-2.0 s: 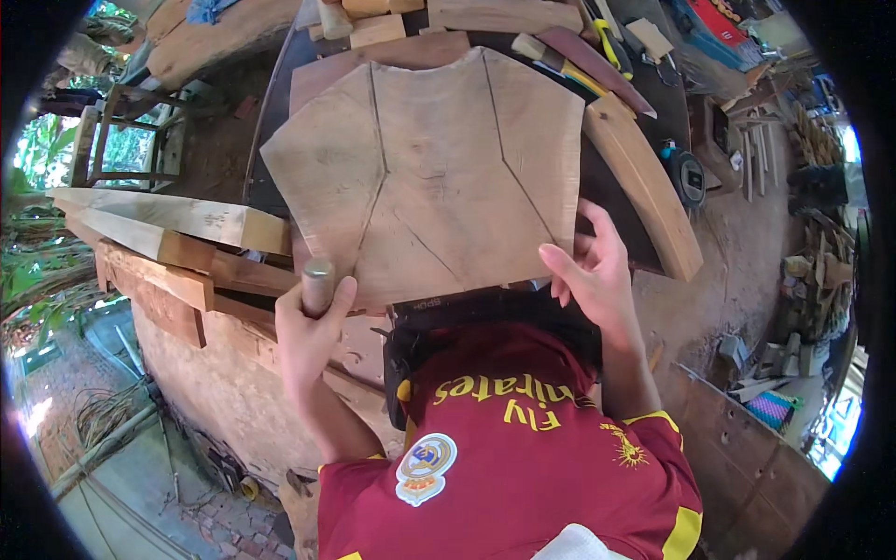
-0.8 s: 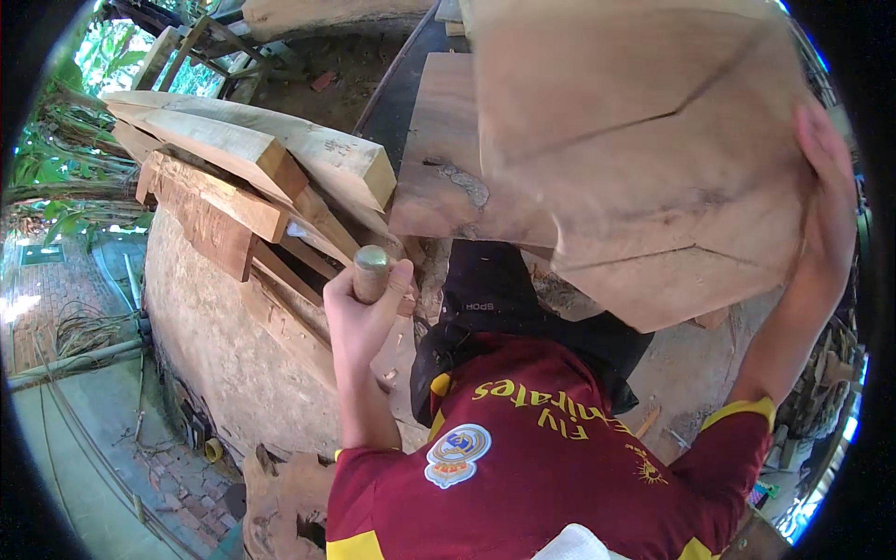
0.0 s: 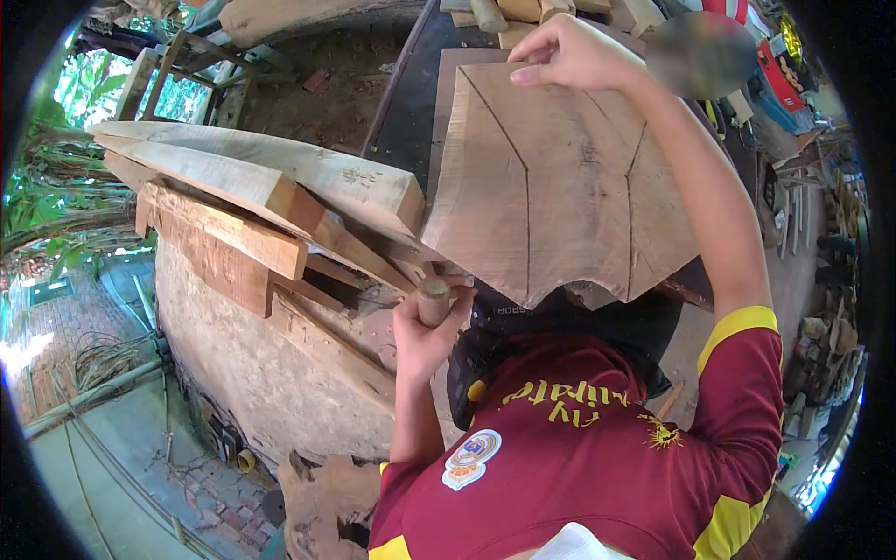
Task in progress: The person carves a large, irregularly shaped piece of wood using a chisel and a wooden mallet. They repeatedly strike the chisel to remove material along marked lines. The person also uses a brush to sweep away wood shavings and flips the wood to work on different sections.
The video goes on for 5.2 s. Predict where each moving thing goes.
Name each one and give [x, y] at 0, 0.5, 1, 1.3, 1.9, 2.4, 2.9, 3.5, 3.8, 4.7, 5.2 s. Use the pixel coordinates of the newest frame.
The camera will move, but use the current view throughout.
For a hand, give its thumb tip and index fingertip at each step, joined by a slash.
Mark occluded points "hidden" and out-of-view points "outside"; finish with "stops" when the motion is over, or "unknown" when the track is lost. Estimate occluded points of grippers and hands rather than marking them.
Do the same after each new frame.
large irregular wood slab with marked lines: [563, 182] [563, 186] [553, 183] [553, 187] [555, 172] [559, 165] [553, 153] stops
chisel with wooden handle: [434, 302] [456, 306] [466, 297] [457, 297] [465, 284] [480, 290] [596, 348] [706, 313] [719, 287] [730, 264] [730, 277]
wooden block mallet: [731, 240] [731, 240] [731, 240] [731, 240] [731, 240] [731, 240] [717, 219] [725, 215] [727, 204] [783, 226] [798, 255]
left hand: [465, 299]/[463, 288] [492, 312]/[490, 302] [507, 301]/[499, 311] [499, 296]/[488, 296] [505, 276]/[499, 293] [518, 284]/[506, 300] [659, 413]/[660, 403] [689, 315]/[702, 291] [698, 287]/[703, 263] [702, 280]/[703, 249] [703, 286]/[700, 261]
right hand: [517, 81]/[520, 62] [678, 179]/[698, 153] [682, 200]/[707, 187] [678, 203]/[699, 191] [684, 191]/[696, 184] [688, 186]/[700, 179] [727, 264]/[743, 256] [723, 269]/[747, 249] [731, 278]/[749, 256] [726, 292]/[768, 282] [728, 295]/[767, 290]

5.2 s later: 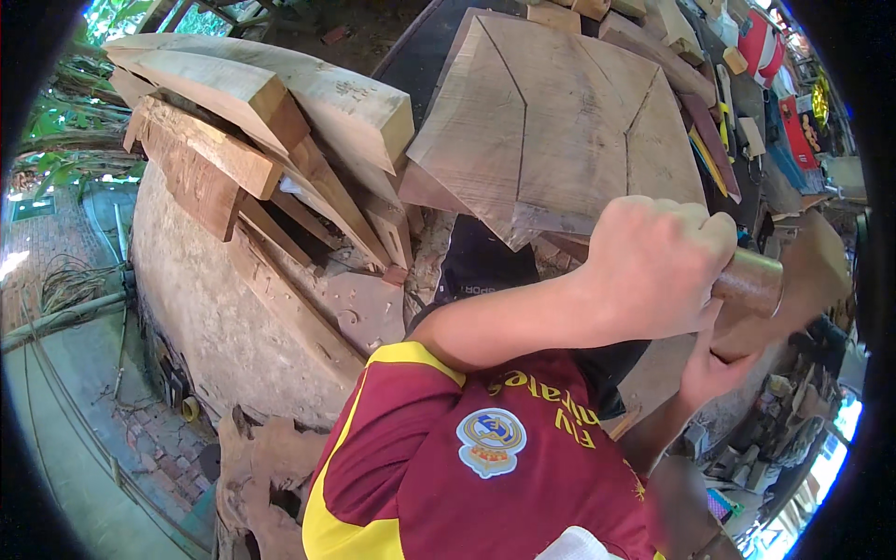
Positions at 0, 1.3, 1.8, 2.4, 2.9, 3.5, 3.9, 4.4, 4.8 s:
chisel with wooden handle: [731, 277] [733, 233] [733, 226] [733, 216] [731, 203] [732, 184] [727, 178] [728, 171] [726, 162]
wooden block mallet: [792, 287] [796, 262] [778, 307] [788, 309] [785, 282] [793, 284] [791, 206] [802, 212] [804, 201]
left hand: [699, 284]/[702, 252] [708, 244]/[702, 215] [709, 231]/[702, 205] [713, 223]/[707, 191] [710, 213]/[701, 187] [714, 194]/[700, 169] [710, 194]/[697, 165] [713, 178]/[697, 157] [712, 176]/[700, 153]
right hand: [715, 313]/[755, 317] [731, 289]/[780, 299] [721, 284]/[772, 292] [751, 278]/[799, 293] [734, 267]/[783, 271] [749, 262]/[795, 267] [737, 258]/[786, 256] [746, 249]/[796, 250] [746, 244]/[789, 246]

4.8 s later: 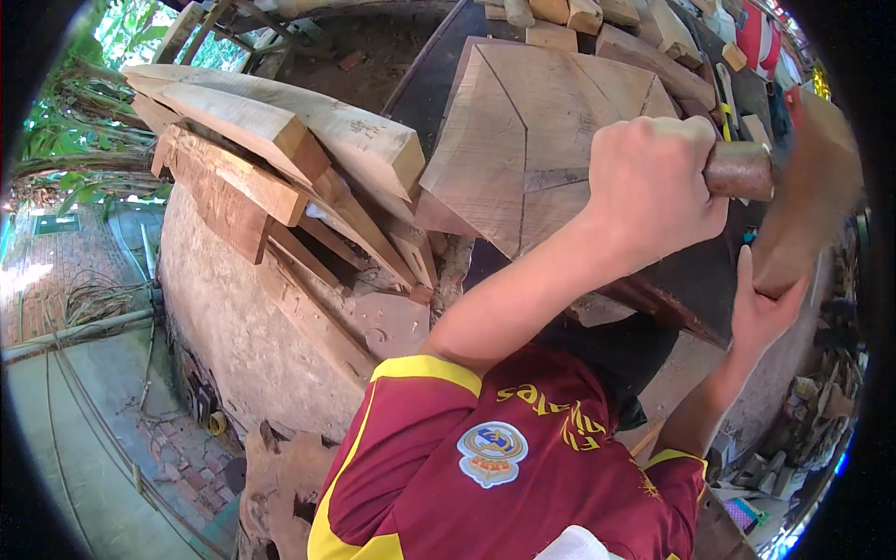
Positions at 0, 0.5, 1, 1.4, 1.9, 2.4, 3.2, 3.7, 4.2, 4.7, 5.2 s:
chisel with wooden handle: [720, 168] [722, 160] [716, 167] [718, 173] [718, 156] [709, 142] [708, 147] [717, 150] [715, 147] [706, 126] [701, 122]
wooden block mallet: [808, 196] [797, 194] [801, 243] [801, 253] [800, 281] [804, 268] [803, 250] [795, 255] [780, 199] [789, 219] [807, 188]
left hand: [707, 183]/[693, 162] [708, 175]/[691, 156] [707, 178]/[688, 158] [708, 184]/[691, 165] [709, 167]/[691, 146] [703, 155]/[685, 136] [704, 159]/[686, 140] [705, 161]/[689, 141] [705, 162]/[690, 141] [698, 138]/[676, 123] [696, 135]/[677, 119]
right hand: [752, 247]/[796, 244] [751, 241]/[797, 238] [748, 243]/[797, 240] [748, 262]/[802, 253] [756, 278]/[811, 272] [769, 255]/[819, 255] [760, 243]/[813, 243] [748, 243]/[796, 246] [730, 251]/[781, 243] [728, 262]/[776, 256] [744, 215]/[791, 215]

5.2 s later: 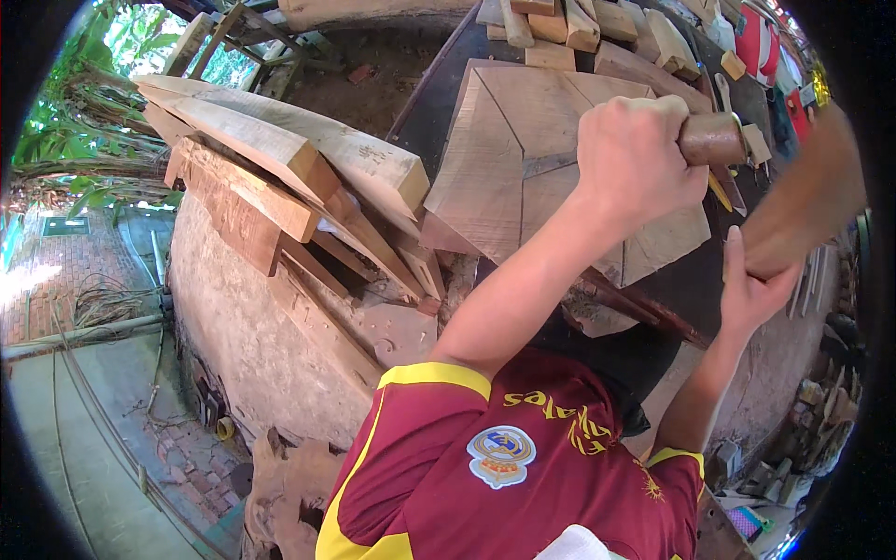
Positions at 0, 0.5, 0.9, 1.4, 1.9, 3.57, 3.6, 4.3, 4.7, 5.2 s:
chisel with wooden handle: [694, 140] [705, 147] [703, 136] [700, 133] [722, 227] [728, 317] [727, 317] [736, 321] [732, 318] [731, 311]
wooden block mallet: [804, 199] [775, 206] [796, 212] [771, 170] [783, 258] [826, 322] [828, 322] [825, 373] [822, 363] [817, 366]
left hand: [690, 153]/[670, 138] [695, 158]/[674, 144] [694, 148]/[673, 134] [693, 145]/[672, 132] [703, 241]/[691, 228] [713, 344]/[699, 297] [714, 344]/[700, 296] [716, 321]/[700, 298] [709, 312]/[696, 296] [706, 316]/[699, 291]
right hand: [741, 228]/[788, 226] [714, 247]/[765, 242] [724, 247]/[775, 246] [729, 231]/[777, 221] [714, 283]/[758, 268] [744, 346]/[758, 320] [747, 347]/[762, 321] [778, 353]/[811, 346] [762, 349]/[793, 340] [768, 349]/[804, 341]

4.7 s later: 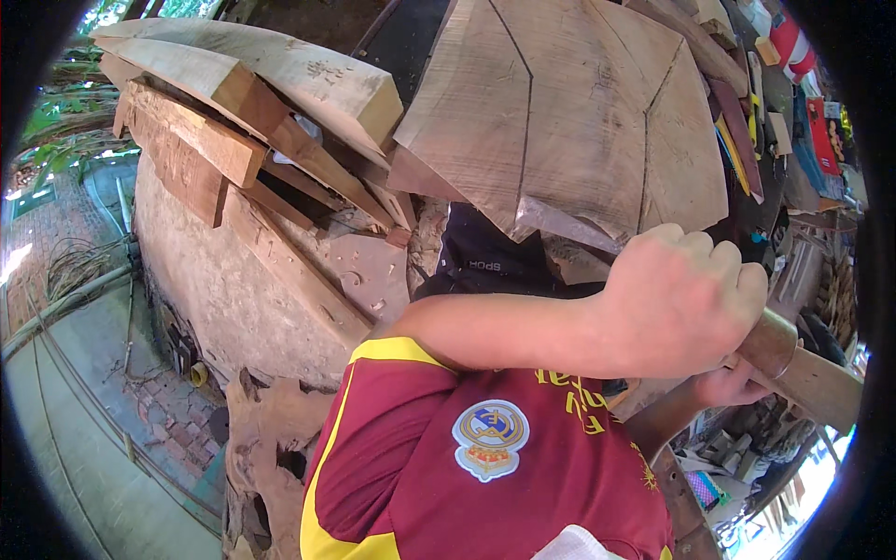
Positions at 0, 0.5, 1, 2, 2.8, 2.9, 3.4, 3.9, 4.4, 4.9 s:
chisel with wooden handle: [750, 333] [750, 324] [742, 339] [750, 310] [739, 310] [738, 310] [732, 299] [715, 283] [736, 326] [749, 301]
wooden block mallet: [809, 384] [804, 385] [805, 380] [803, 409] [781, 354] [781, 371] [781, 290] [755, 352] [767, 363] [763, 357]
left hand: [727, 317]/[718, 298] [720, 318]/[723, 293] [711, 330]/[718, 301] [714, 312]/[723, 281] [706, 306]/[712, 285] [703, 304]/[710, 285] [697, 295]/[703, 275] [683, 274]/[687, 259] [703, 317]/[711, 293] [711, 294]/[721, 269]
right hand: [755, 348]/[785, 347] [762, 352]/[796, 353] [770, 372]/[792, 347] [799, 381]/[824, 382] [737, 329]/[775, 337] [731, 323]/[771, 337] [708, 321]/[751, 319] [717, 329]/[757, 331] [718, 342]/[758, 341] [715, 337]/[758, 334]

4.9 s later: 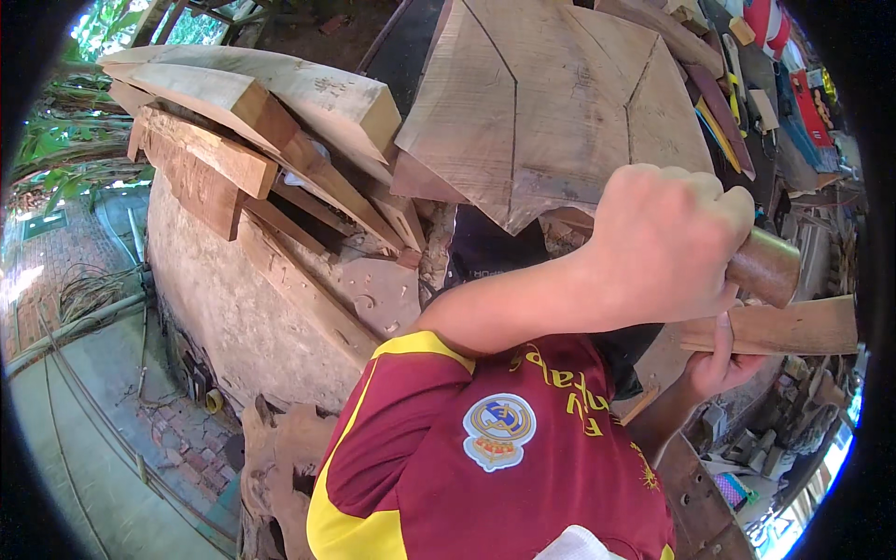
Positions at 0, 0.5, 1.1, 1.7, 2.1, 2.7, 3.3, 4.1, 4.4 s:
chisel with wooden handle: [745, 259] [747, 240] [743, 228] [744, 198] [754, 204] [759, 228] [748, 236] [738, 239] [736, 243]
wooden block mallet: [776, 329] [773, 326] [782, 329] [822, 343] [824, 317] [822, 317] [806, 265] [789, 322] [786, 325]
left hand: [708, 260]/[711, 230] [715, 246]/[716, 205] [717, 237]/[713, 200] [723, 213]/[708, 177] [726, 226]/[712, 190] [725, 241]/[718, 204] [715, 243]/[712, 211] [708, 243]/[703, 217] [705, 248]/[701, 220]
right hand: [724, 316]/[767, 309] [724, 317]/[761, 306] [735, 313]/[786, 306] [805, 314]/[839, 318] [803, 280]/[842, 297] [782, 298]/[828, 313] [735, 289]/[788, 293] [737, 283]/[787, 299] [733, 291]/[778, 298]

